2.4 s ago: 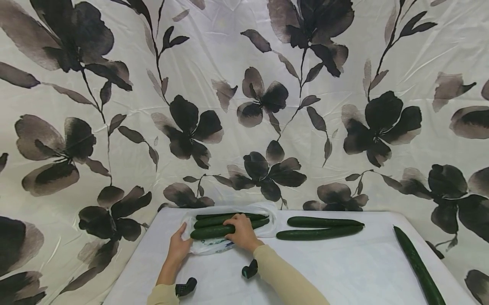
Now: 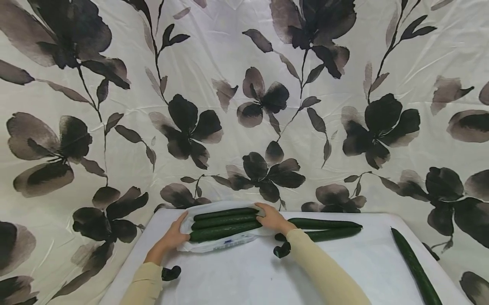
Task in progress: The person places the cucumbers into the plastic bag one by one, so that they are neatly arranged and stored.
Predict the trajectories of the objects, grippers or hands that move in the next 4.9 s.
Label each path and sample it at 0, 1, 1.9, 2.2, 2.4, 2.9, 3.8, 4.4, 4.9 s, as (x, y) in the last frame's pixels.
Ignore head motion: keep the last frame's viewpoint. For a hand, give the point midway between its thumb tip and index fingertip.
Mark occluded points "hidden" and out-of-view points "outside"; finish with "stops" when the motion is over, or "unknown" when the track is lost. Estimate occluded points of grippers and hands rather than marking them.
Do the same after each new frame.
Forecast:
long curved green cucumber: (319, 235) (319, 235) (319, 236) (319, 237) (319, 237) (314, 234) (278, 220) (256, 211) (239, 209)
right hand: (248, 209) (291, 227) (314, 235) (312, 235) (311, 235) (306, 232) (274, 218) (250, 209) (235, 206)

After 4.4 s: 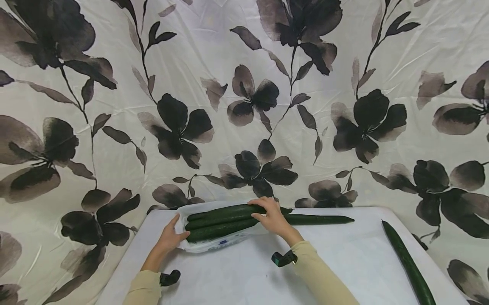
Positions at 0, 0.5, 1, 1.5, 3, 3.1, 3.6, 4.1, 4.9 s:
long curved green cucumber: (249, 209) (232, 208) (224, 207) (221, 207) (223, 210) stops
right hand: (243, 208) (228, 205) (220, 204) (216, 205) (214, 207) (214, 207) (215, 209) stops

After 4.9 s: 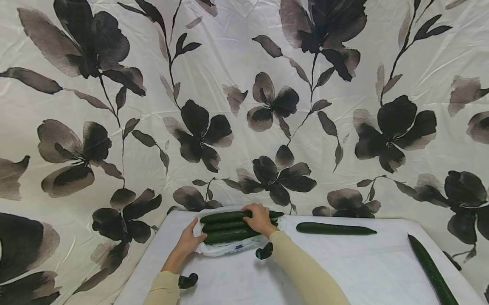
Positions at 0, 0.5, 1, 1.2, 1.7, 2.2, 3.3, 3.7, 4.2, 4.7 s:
right hand: (235, 213) (243, 212) (258, 213) (267, 215) (286, 217) (300, 221) (329, 226) (327, 227) (318, 226) (313, 226)

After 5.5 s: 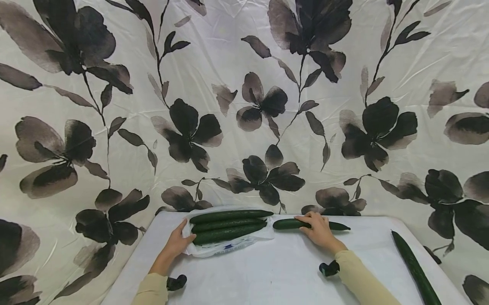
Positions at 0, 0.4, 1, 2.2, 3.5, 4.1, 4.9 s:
straight slim green cucumber: (311, 224) (299, 219) (268, 217) (234, 222) (228, 222) stops
right hand: (289, 221) (279, 218) (248, 216) (213, 220) (206, 220) stops

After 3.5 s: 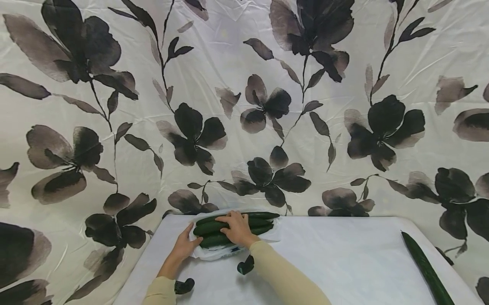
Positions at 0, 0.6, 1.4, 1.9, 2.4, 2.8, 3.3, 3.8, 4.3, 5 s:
right hand: (212, 223) (213, 223) (212, 224) (212, 224) (215, 225) (219, 224) (228, 222) (238, 223) (253, 227) (277, 236)

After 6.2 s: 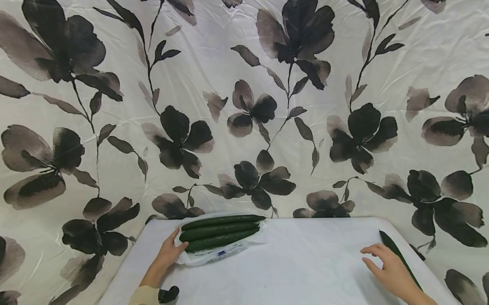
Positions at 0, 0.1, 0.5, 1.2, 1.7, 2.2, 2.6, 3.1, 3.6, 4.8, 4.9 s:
thick dark green cucumber: (404, 270) (404, 270) (404, 270) (403, 273) (375, 272) (349, 257) (339, 259) (330, 262) (321, 259) (272, 234) (268, 233)
right hand: (352, 255) (362, 256) (390, 262) (388, 274) (361, 263) (336, 259) (315, 260) (306, 260) (298, 254) (252, 236) (248, 234)

